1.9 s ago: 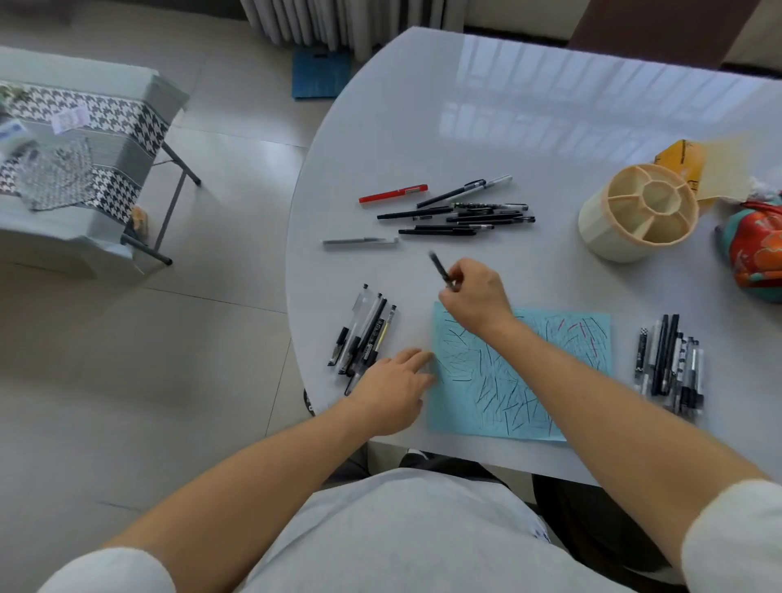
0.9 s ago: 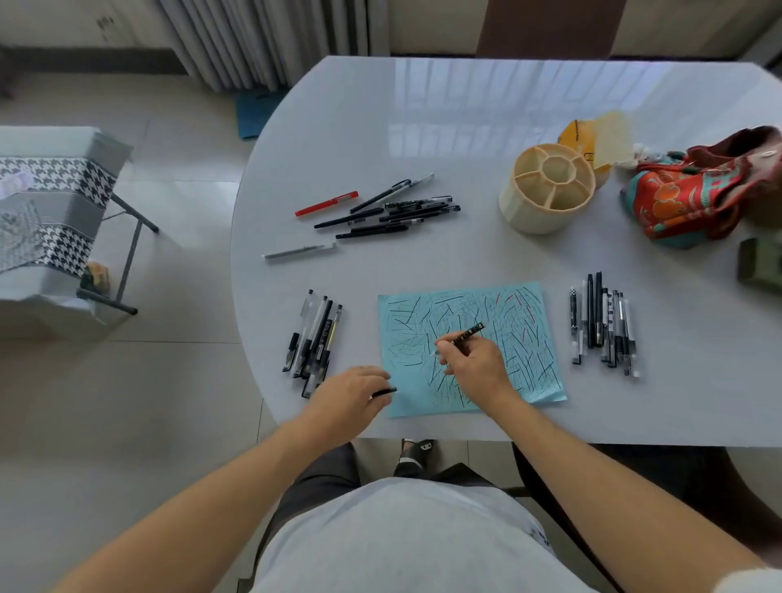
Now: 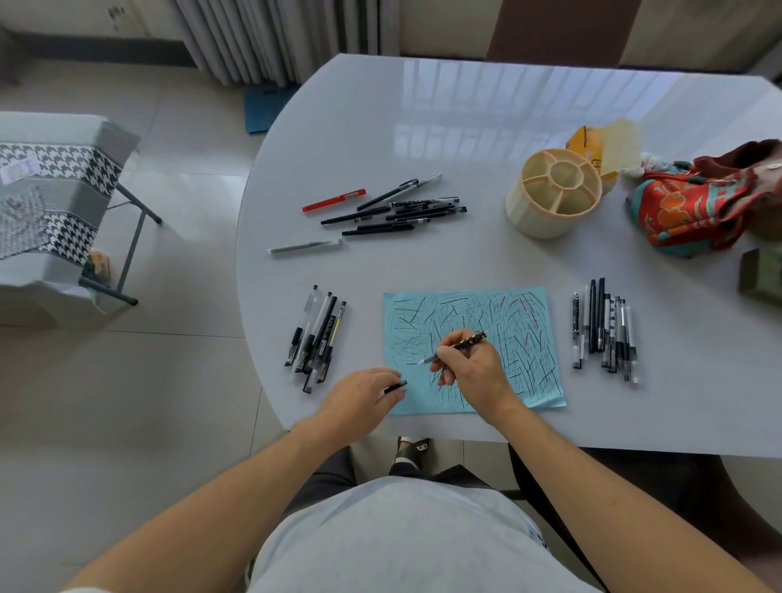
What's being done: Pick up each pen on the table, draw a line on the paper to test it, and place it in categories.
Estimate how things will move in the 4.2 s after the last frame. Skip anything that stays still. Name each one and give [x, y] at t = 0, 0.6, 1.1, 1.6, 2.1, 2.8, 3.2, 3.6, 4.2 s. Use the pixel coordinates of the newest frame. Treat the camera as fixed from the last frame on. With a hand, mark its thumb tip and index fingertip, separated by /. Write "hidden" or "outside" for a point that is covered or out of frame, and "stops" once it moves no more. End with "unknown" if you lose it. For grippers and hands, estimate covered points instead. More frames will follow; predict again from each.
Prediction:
black pen with white print: [452, 348] [461, 350] [446, 348] [553, 302] [565, 307] stops
slim black pen: [378, 229] [378, 229] [378, 229] [378, 229] [378, 229] [433, 265] [454, 349] [472, 339] [472, 341]
left hand: [405, 388]/[401, 386] [413, 380]/[408, 386] [413, 371]/[410, 381] [391, 380]/[398, 356] [380, 378]/[392, 357] [382, 365]/[391, 343] [417, 365]/[413, 378] [375, 381]/[369, 385] [396, 393]/[392, 388]
right hand: [442, 351]/[440, 353] [445, 354]/[442, 358] [437, 349]/[432, 359] [547, 311]/[555, 303] [456, 249]/[452, 239] [427, 277]/[427, 269] [442, 351]/[439, 363] [464, 338]/[459, 346] [464, 343]/[458, 349]

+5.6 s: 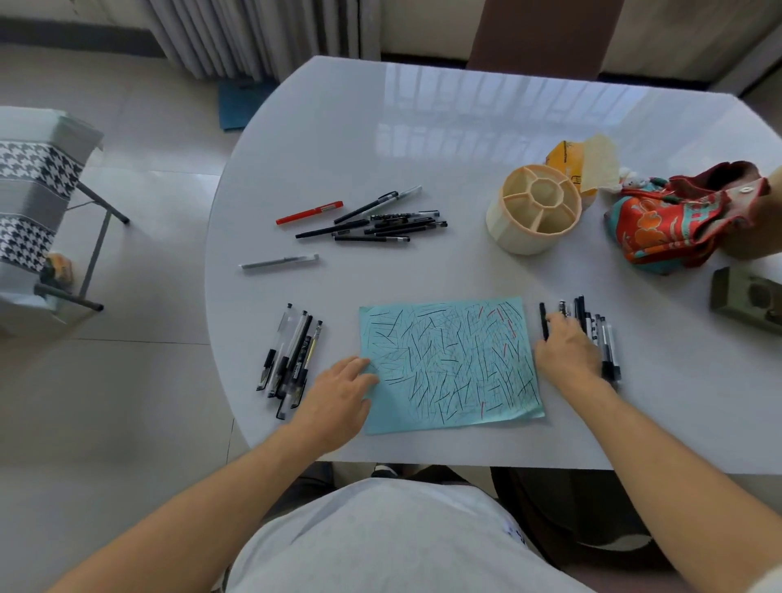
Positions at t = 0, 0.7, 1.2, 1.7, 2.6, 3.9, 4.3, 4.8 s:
black pen with clear cap: [371, 238] [368, 247] [420, 356] [474, 374] [450, 385] [535, 333] [536, 338] [536, 344]
black pen with clear cap: hidden [411, 235] [411, 235] [411, 235] [411, 235] [411, 235] [411, 235] [424, 256]
left hand: [367, 396]/[377, 374] [357, 402]/[371, 381] [386, 388]/[386, 381] [373, 410]/[366, 413] [388, 414]/[387, 410] [378, 396]/[387, 370] [364, 404]/[374, 381] [363, 397]/[375, 379]
right hand: [549, 339]/[550, 326] [390, 253]/[382, 244] [406, 360]/[403, 365] [465, 370]/[459, 376] [439, 385]/[435, 388] [544, 347]/[547, 331] [439, 255]/[429, 238] [421, 271]/[420, 268]

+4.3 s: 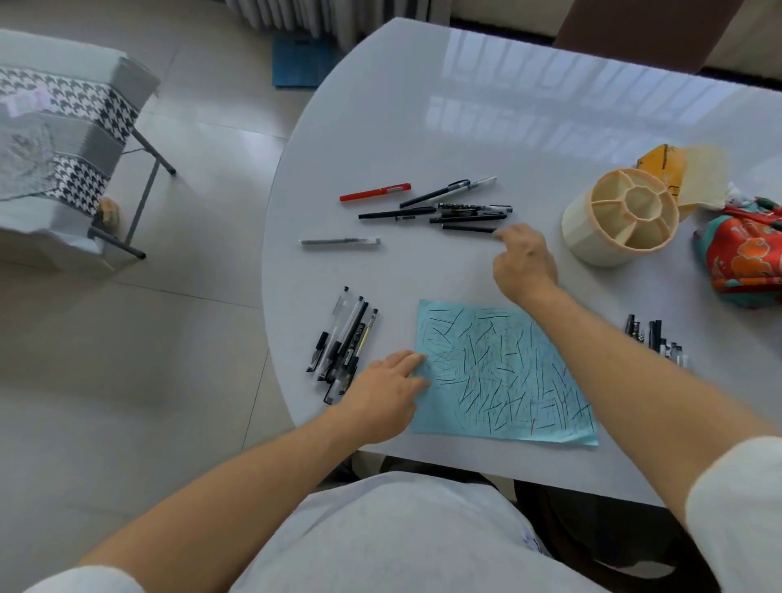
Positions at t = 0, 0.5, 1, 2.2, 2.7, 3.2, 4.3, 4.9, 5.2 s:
black pen with clear cap: [474, 229] [500, 258] [487, 396] [482, 383] [484, 401] [544, 368] [629, 365] stops
light grey pen: [341, 242] [341, 242] [341, 242] [341, 242] [341, 242] [341, 242] [341, 242] [479, 307] [491, 393]
left hand: [414, 401]/[425, 379] [415, 394]/[427, 376] [449, 411]/[440, 422] [426, 425]/[420, 423] [443, 410]/[434, 415] [476, 410]/[471, 388] [404, 397]/[419, 380] [421, 366]/[422, 347] [449, 410]/[437, 421]
right hand: [510, 255]/[501, 236] [492, 272]/[491, 268] [472, 394]/[465, 403] [466, 380]/[460, 389] [471, 395]/[471, 397] [530, 363]/[520, 368] [362, 245]/[348, 232] [466, 317]/[466, 314] [472, 393]/[467, 399]

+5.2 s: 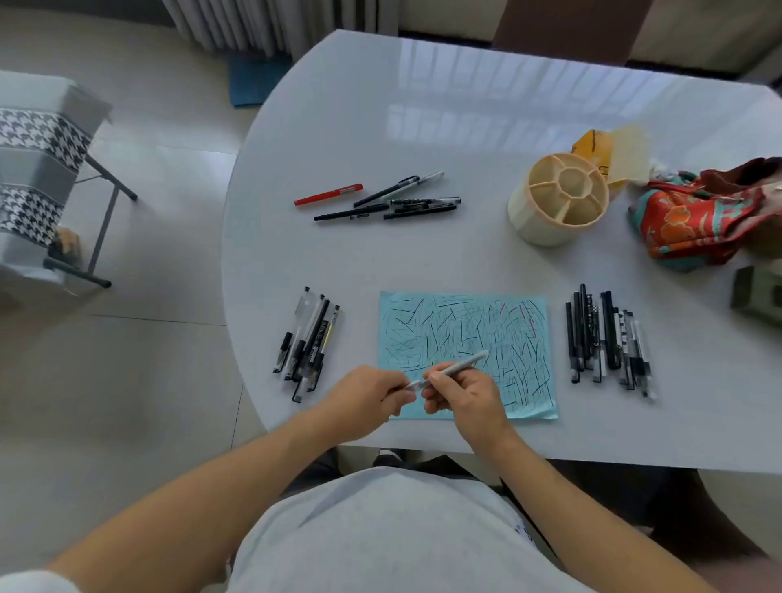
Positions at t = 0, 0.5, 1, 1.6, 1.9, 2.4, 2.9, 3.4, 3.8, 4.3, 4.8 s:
light grey pen: [447, 370] [480, 365] [433, 378] [449, 383] [446, 382] [560, 318] stops
matte black pen: [420, 212] [420, 212] [420, 212] [420, 212] [420, 212] [420, 212] [420, 212] [409, 235] [452, 310] [491, 349] [431, 375]
left hand: [411, 392]/[400, 404] [383, 398]/[371, 402] [390, 411]/[382, 411] [404, 403]/[395, 403] [409, 396]/[399, 406] [404, 389]/[405, 364] [387, 397]/[397, 366] [382, 398]/[398, 365] [405, 364]/[407, 345] [378, 389]/[375, 398] [388, 419]/[385, 416]
right hand: [431, 373]/[427, 380] [461, 365]/[455, 372] [419, 379]/[415, 382] [432, 387]/[432, 388] [434, 385]/[432, 390] [545, 329]/[550, 331] [490, 262]/[488, 250] [427, 237]/[420, 227] [444, 309]/[443, 312] [481, 344]/[474, 362] [420, 379]/[416, 376]

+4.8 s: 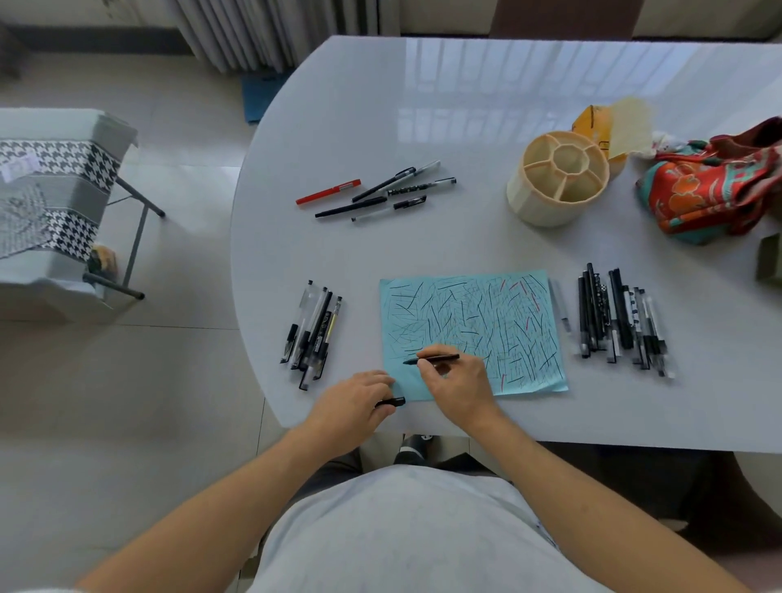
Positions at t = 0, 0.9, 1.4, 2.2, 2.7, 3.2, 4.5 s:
matte black pen: [433, 359] [444, 367] [461, 358] [556, 304] hidden hidden [574, 317]
clear pen with black cap: [390, 209] [390, 209] [390, 209] [390, 209] [390, 209] [423, 227] [416, 315]
left hand: [391, 404]/[389, 402] [403, 386]/[403, 383] [427, 376]/[422, 385] [391, 366]/[399, 341] [382, 365]/[396, 343] [379, 351]/[392, 337] [392, 387]/[390, 387]
right hand: [421, 363]/[417, 360] [443, 368]/[441, 369] [447, 358]/[444, 366] [559, 321]/[561, 307] [413, 216]/[405, 203] [417, 231]/[415, 229] [404, 318]/[398, 321]

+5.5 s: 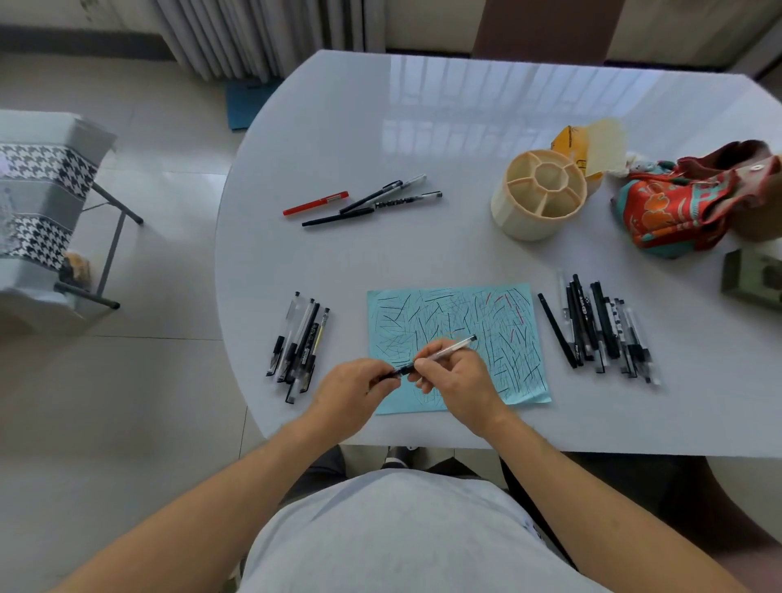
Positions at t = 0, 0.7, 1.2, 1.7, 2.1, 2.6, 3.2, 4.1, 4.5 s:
clear pen with black cap: [431, 358] [300, 309] [275, 329] stops
thick black pen: [338, 216] [338, 216] [334, 216] [395, 288] [425, 351] [408, 334] [434, 328] [451, 356] [537, 315]
left hand: [395, 379]/[391, 385] [285, 346]/[288, 351] [271, 351]/[264, 345] [344, 326]/[347, 311] [394, 371]/[391, 383] [386, 406]/[382, 404] [386, 397]/[385, 391] [423, 383]/[417, 389] [376, 384]/[382, 358]
right hand: [420, 362]/[420, 363] [400, 248]/[398, 247] [365, 216]/[356, 209] [389, 308]/[385, 301] [416, 349]/[415, 361] [398, 337]/[395, 336] [423, 333]/[421, 332] [439, 357]/[437, 361] [540, 332]/[546, 324]

